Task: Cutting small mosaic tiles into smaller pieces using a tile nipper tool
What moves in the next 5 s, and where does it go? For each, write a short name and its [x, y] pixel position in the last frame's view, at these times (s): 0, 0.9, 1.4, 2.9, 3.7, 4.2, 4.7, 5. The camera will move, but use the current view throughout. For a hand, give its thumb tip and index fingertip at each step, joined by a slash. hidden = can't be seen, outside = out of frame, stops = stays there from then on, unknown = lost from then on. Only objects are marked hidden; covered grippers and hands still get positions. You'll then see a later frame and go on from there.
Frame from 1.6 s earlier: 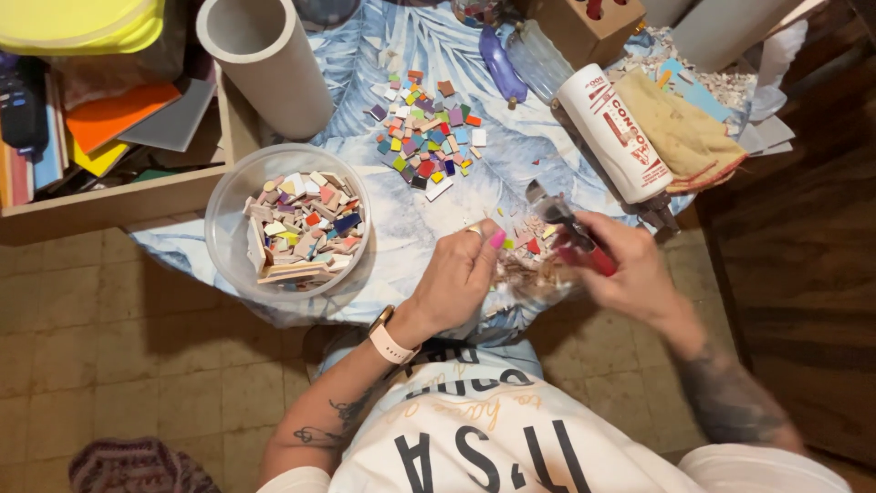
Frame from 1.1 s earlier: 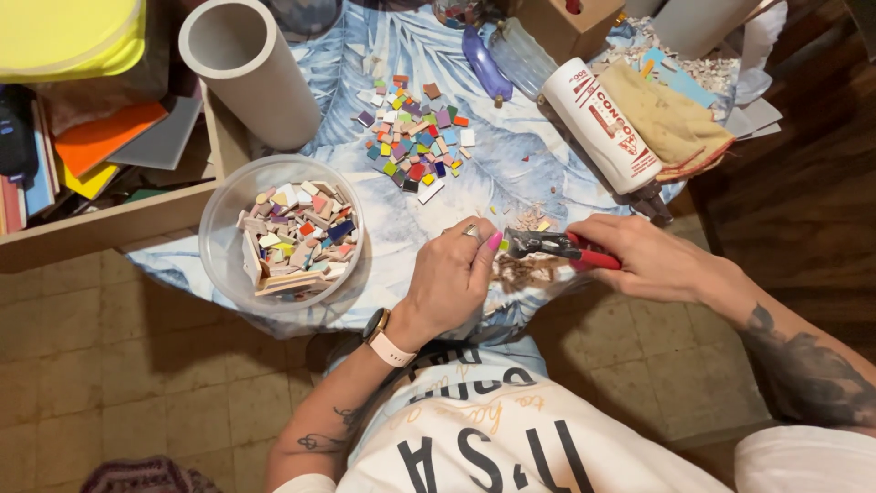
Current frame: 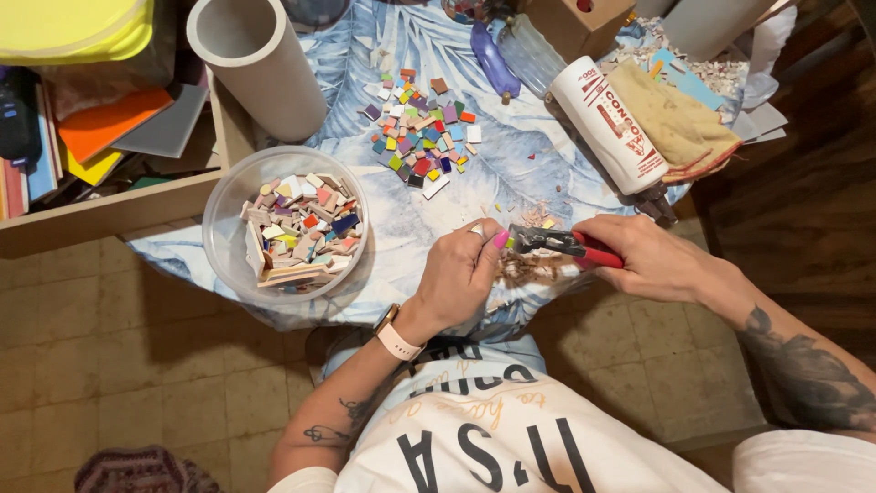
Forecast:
right hand: [595, 271]/[574, 243] [594, 272]/[569, 239] [594, 272]/[574, 250] [590, 277]/[572, 261] [586, 278]/[563, 243] [591, 276]/[575, 260] [585, 278]/[562, 242] [587, 281]/[567, 253]

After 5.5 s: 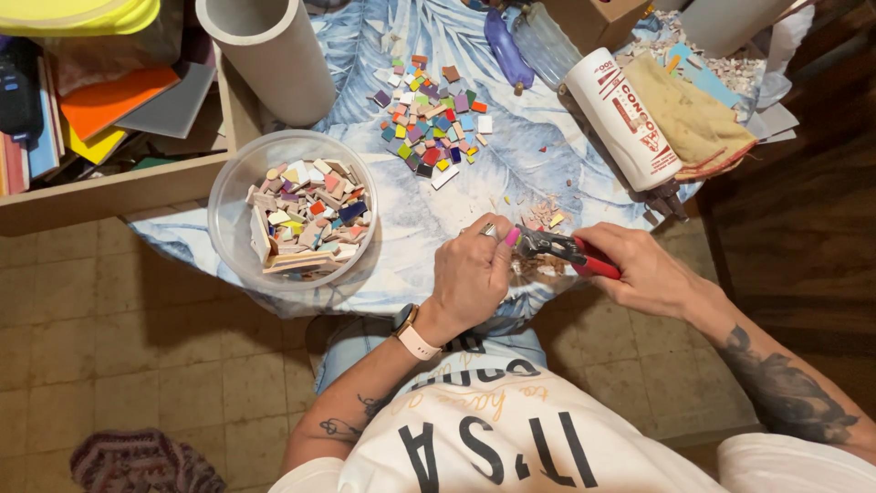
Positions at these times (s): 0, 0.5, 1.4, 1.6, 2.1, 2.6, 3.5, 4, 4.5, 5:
red-handled tile nipper: [568, 251] [568, 252] [567, 252] [567, 252] [566, 253] [568, 255] [564, 255] [584, 231] [606, 226] [587, 216]
left hand: [513, 233]/[506, 252] [513, 234]/[509, 253] [513, 234]/[505, 253] [512, 234]/[505, 253] [510, 233]/[503, 255] [510, 236]/[504, 259] [507, 236]/[503, 260] [492, 232]/[493, 251] [489, 265]/[494, 253] [468, 271]/[468, 274]
right hand: [595, 277]/[571, 241] [595, 280]/[574, 250] [585, 279]/[569, 242] [585, 279]/[569, 242] [585, 280]/[567, 244] [593, 283]/[576, 257] [584, 279]/[565, 247] [582, 264]/[576, 248] [587, 250]/[575, 249] [559, 239]/[552, 228]

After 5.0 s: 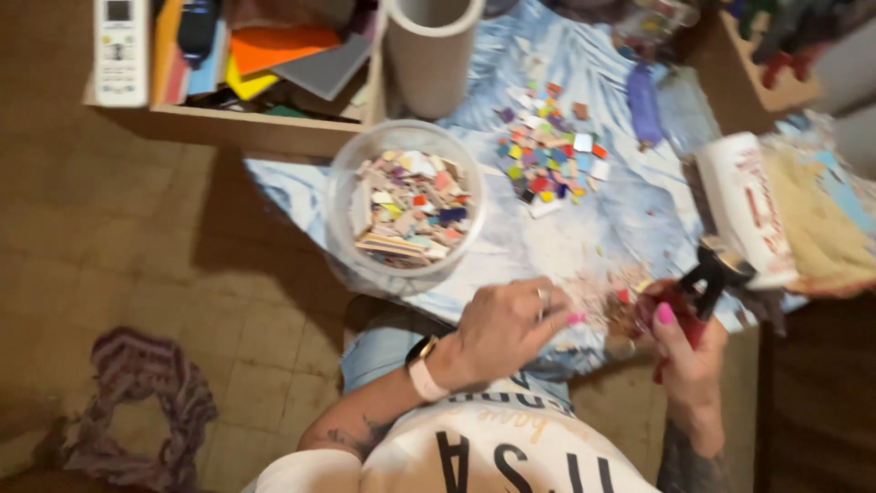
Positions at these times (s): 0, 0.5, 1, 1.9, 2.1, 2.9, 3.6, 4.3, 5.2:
red-handled tile nipper: [698, 296] [623, 261] [619, 245] [606, 251] [603, 249] [581, 245] [579, 242] [582, 239] [607, 260]
small dark green tile piece: hidden hidden hidden hidden hidden hidden [438, 166] [409, 158] [539, 227]
left hand: [574, 314]/[566, 314] [382, 231]/[379, 237] [499, 123]/[500, 134] [387, 223]/[354, 217] [368, 225]/[339, 210] [440, 189]/[434, 193] [430, 159]/[432, 161] [404, 160]/[405, 149] [531, 295]/[535, 292]
right hand: [661, 309]/[652, 294] [593, 278]/[591, 257] [584, 271]/[577, 252] [575, 276]/[574, 254] [573, 274]/[574, 251] [555, 270]/[557, 249] [554, 267]/[554, 247] [555, 265]/[554, 249] [572, 286]/[566, 269]

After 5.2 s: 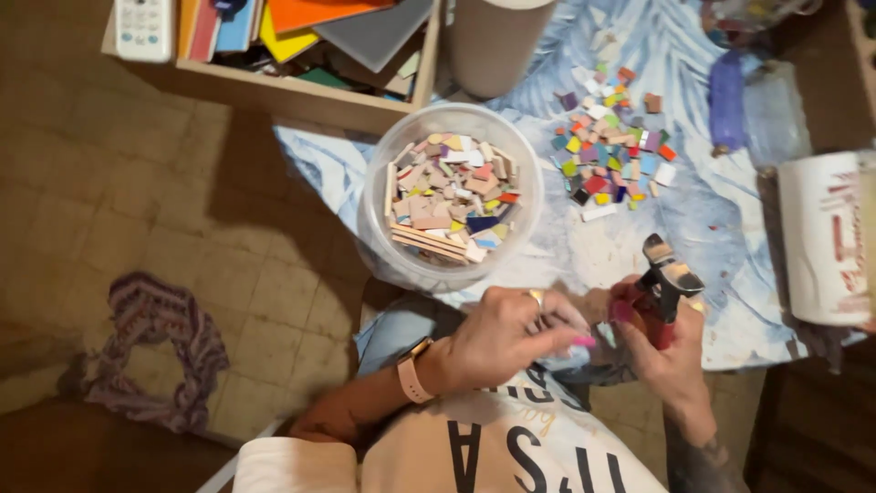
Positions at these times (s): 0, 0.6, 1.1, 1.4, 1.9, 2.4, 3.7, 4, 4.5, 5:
red-handled tile nipper: [665, 292] [735, 335] [722, 333] [711, 332] [709, 329] [734, 320] [700, 332] [708, 332] [733, 343] [722, 337]
small dark green tile piece: [603, 257] [691, 315] [689, 319] [684, 317] [681, 316] [676, 311] [688, 319] [690, 321] [697, 311] hidden
left hand: [585, 333]/[588, 326] [684, 310]/[684, 305] [681, 312]/[680, 305] [678, 313]/[677, 305] [677, 308]/[677, 303] [673, 305]/[674, 298] [687, 312]/[686, 305] [688, 313]/[687, 305] [695, 318]/[705, 292] [693, 311]/[697, 290]
right hand: [622, 314]/[615, 293] [748, 373]/[752, 348] [745, 379]/[735, 329] [736, 376]/[726, 327] [731, 377]/[725, 347] [756, 364]/[753, 337] [724, 373]/[719, 348] [733, 374]/[727, 344] [744, 387]/[742, 348] [736, 382]/[733, 340]

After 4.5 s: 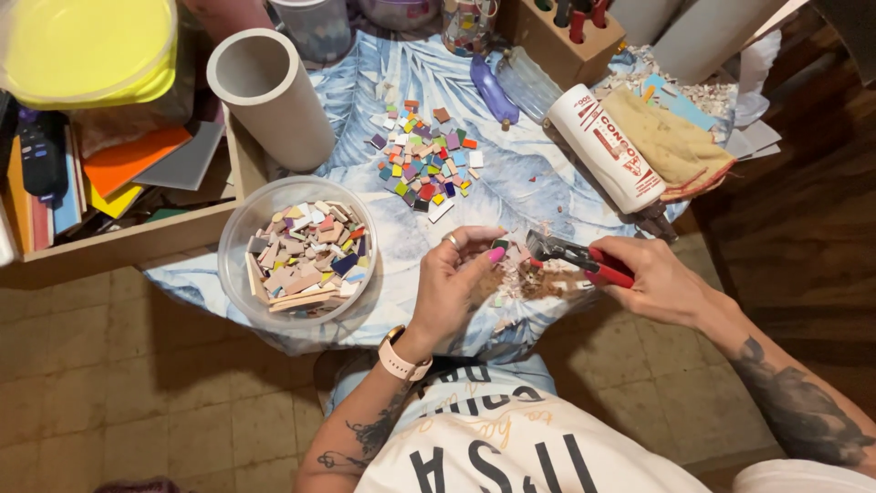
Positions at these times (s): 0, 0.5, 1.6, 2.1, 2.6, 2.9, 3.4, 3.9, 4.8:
red-handled tile nipper: [580, 257] [569, 257] [551, 253] [558, 255] [556, 255] [558, 257] [564, 260] stops
left hand: [501, 250]/[499, 228] [497, 246]/[494, 230] [494, 244]/[492, 233] [473, 231]/[492, 246] [494, 242]/[496, 260] [496, 243]/[500, 263] [502, 245]/[504, 265] [499, 245]/[500, 264] [497, 252]/[501, 273]
right hand: [607, 286]/[588, 257] [597, 286]/[578, 255] [578, 282]/[558, 245] [589, 282]/[576, 262] [589, 284]/[571, 261] [591, 286]/[577, 263] [595, 285]/[581, 264] [591, 289]/[566, 256] [587, 293]/[565, 261]

